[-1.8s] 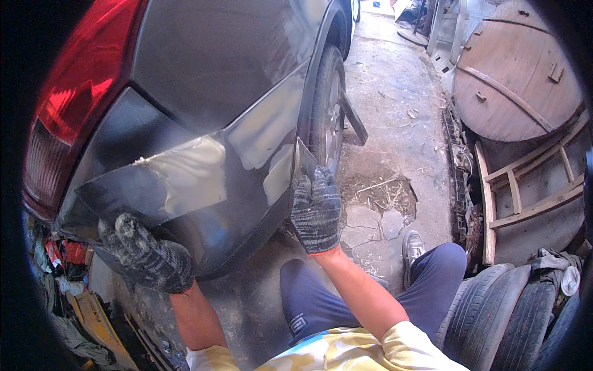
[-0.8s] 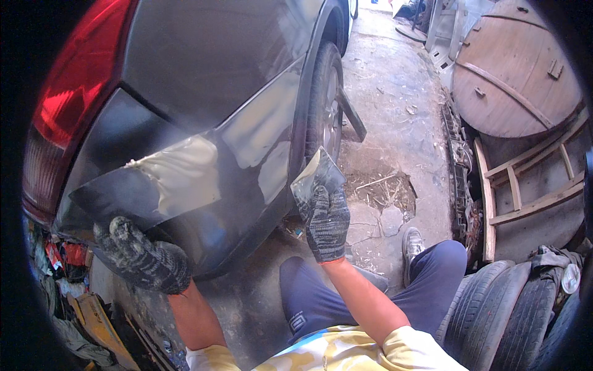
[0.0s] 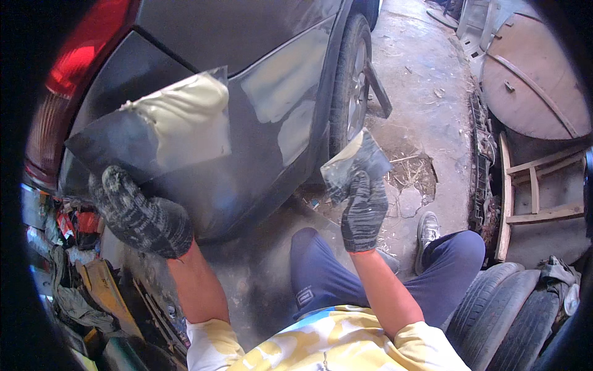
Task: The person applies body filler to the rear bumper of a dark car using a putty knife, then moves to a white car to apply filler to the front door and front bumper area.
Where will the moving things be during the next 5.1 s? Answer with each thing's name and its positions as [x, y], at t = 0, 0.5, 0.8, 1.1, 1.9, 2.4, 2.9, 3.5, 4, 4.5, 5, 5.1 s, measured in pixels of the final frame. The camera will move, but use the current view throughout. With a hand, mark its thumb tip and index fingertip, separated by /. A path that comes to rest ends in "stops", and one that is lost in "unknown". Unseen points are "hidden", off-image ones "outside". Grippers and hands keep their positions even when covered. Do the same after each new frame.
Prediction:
wide putty knife loaded with filler: [156, 133] [307, 208] [308, 173] [338, 155] [510, 7] hidden outside outside outside outside outside outside
small flat metal spreader: [355, 164] [382, 179] [387, 178] [394, 157] [519, 14] hidden hidden outside outside outside outside outside
left hand: [143, 185]/[113, 168] [286, 217]/[271, 200] [287, 195]/[277, 183] [317, 182]/[311, 168] unknown
right hand: [355, 180]/[358, 166] [396, 199]/[393, 178] [400, 191]/[392, 171] [404, 161]/[399, 154] unknown

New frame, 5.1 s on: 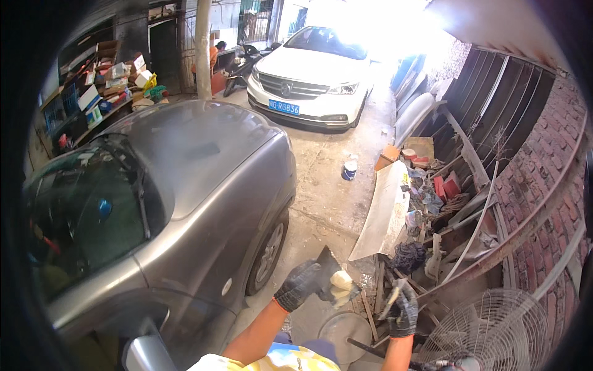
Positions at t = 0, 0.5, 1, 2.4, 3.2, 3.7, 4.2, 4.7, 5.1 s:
wide putty knife loaded with filler: [335, 278] [341, 201] [353, 156] [388, 106] [381, 84] [384, 74] [389, 72] [387, 72] [382, 68]
small flat metal spreader: [392, 298] [389, 233] [387, 161] [402, 112] [405, 98] [402, 87] [396, 73] [392, 76] [398, 79]
left hand: [315, 282]/[318, 271] [326, 201]/[330, 191] [340, 157]/[345, 151] [380, 102]/[379, 104] [377, 81]/[377, 83] [381, 72]/[382, 74] [388, 71]/[386, 72] [386, 70]/[384, 72] [381, 65]/[380, 67]
right hand: [398, 294]/[400, 284] [397, 229]/[398, 224] [395, 161]/[395, 160] [405, 112]/[405, 112] [408, 99]/[407, 99] [404, 88]/[402, 88] [396, 73]/[396, 72] [395, 78]/[392, 76] [400, 79]/[399, 79]

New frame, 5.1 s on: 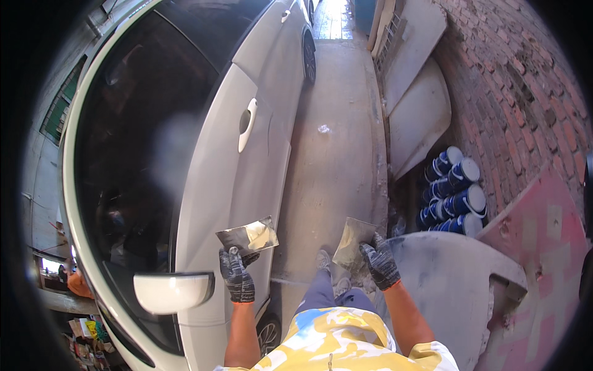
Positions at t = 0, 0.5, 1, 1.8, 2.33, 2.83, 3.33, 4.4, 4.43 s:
wide putty knife loaded with filler: [248, 237] [238, 191] [196, 151] [147, 142] [136, 140] [133, 144] [130, 146] [123, 152] [123, 152]
small flat metal spreader: [355, 243] [325, 174] [289, 138] [263, 119] [264, 117] [261, 118] stops
left hand: [233, 248]/[237, 243] [220, 200]/[221, 196] [179, 161]/[183, 145] [141, 142]/[134, 130] [134, 143]/[131, 127] [132, 143]/[125, 128] [128, 146]/[123, 131] [122, 147]/[115, 135] [122, 147]/[115, 135]
right hand: [362, 245]/[359, 237] [328, 170]/[326, 165] [291, 136]/[290, 134] [268, 125]/[267, 119] [270, 123]/[269, 117] [269, 126]/[266, 117] stops

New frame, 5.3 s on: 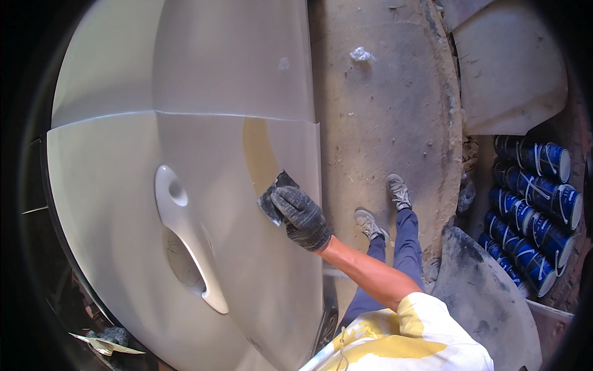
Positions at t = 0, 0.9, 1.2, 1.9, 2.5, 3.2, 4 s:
wide putty knife loaded with filler: [107, 345] [107, 334] [111, 342] [116, 357] [108, 355] [88, 309] [83, 294]
small flat metal spreader: [276, 198] [284, 157] [256, 126] [253, 135] [256, 158] [271, 182] [281, 200]
left hand: [106, 334]/[88, 333] [107, 334]/[90, 331] [110, 335]/[94, 339] [111, 342]/[101, 342] [99, 337]/[96, 333] [74, 305]/[78, 298] [82, 276]/[71, 272]
right hand: [288, 209]/[276, 199] [299, 173]/[288, 154] [274, 141]/[262, 120] [266, 152]/[256, 128] [277, 169]/[260, 150] [283, 195]/[271, 181] [290, 214]/[277, 198]

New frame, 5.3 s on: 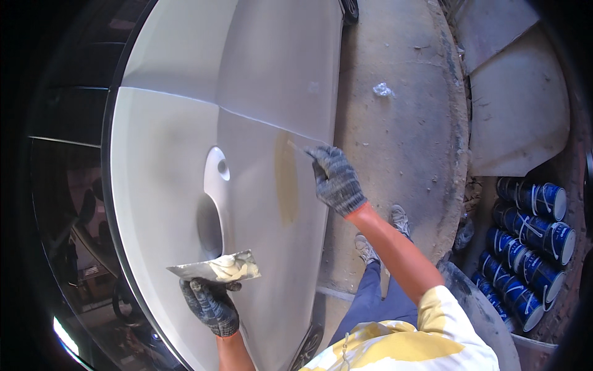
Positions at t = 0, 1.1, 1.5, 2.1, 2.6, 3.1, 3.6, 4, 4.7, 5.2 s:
wide putty knife loaded with filler: [217, 268] [217, 290] [243, 290] [195, 270] [194, 278] [194, 279] [187, 283] [184, 298] [276, 344] [201, 352]
small flat metal spreader: [301, 150] [290, 212] [296, 237] [318, 163] [293, 143] [300, 207] [340, 213] [390, 241] [305, 361] [281, 315]
left hand: [198, 289]/[196, 269] [218, 297]/[194, 291] [226, 289]/[212, 280] [178, 286]/[168, 272] [177, 292]/[162, 277] [176, 293]/[162, 277] [176, 293]/[156, 284] [180, 325]/[162, 318] [269, 363]/[262, 354] [199, 365]/[191, 359]
right hand: [315, 171]/[305, 157] [291, 215]/[288, 219] [308, 240]/[298, 232] [325, 178]/[320, 167] [306, 155]/[299, 140] [311, 220]/[299, 205] [347, 228]/[343, 216] [395, 245]/[393, 237] [322, 368]/outside [285, 313]/[286, 301]

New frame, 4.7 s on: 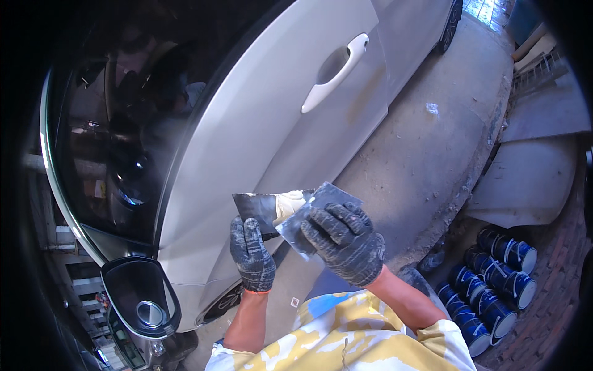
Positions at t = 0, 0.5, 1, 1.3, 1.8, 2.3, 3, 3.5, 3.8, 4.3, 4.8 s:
wide putty knife loaded with filler: [273, 210] [177, 189] [173, 188] [173, 189] stops
small flat metal spreader: [315, 219] [293, 185] [281, 156] [291, 166] [281, 154] [276, 157] [285, 162] [272, 157] [291, 168] [281, 160] [289, 159]
left hand: [251, 228]/[247, 217] [162, 203]/[158, 193] [159, 202]/[152, 194] [159, 202]/[151, 195] stops
right hand: [321, 244]/[307, 232] [302, 182]/[306, 175] [279, 162]/[283, 160] [291, 169]/[293, 167] [278, 164]/[282, 162] [285, 163]/[286, 161] [286, 167]/[287, 166] [281, 162]/[282, 161] [293, 171]/[292, 174] [275, 170]/[278, 167] [287, 163]/[288, 165]

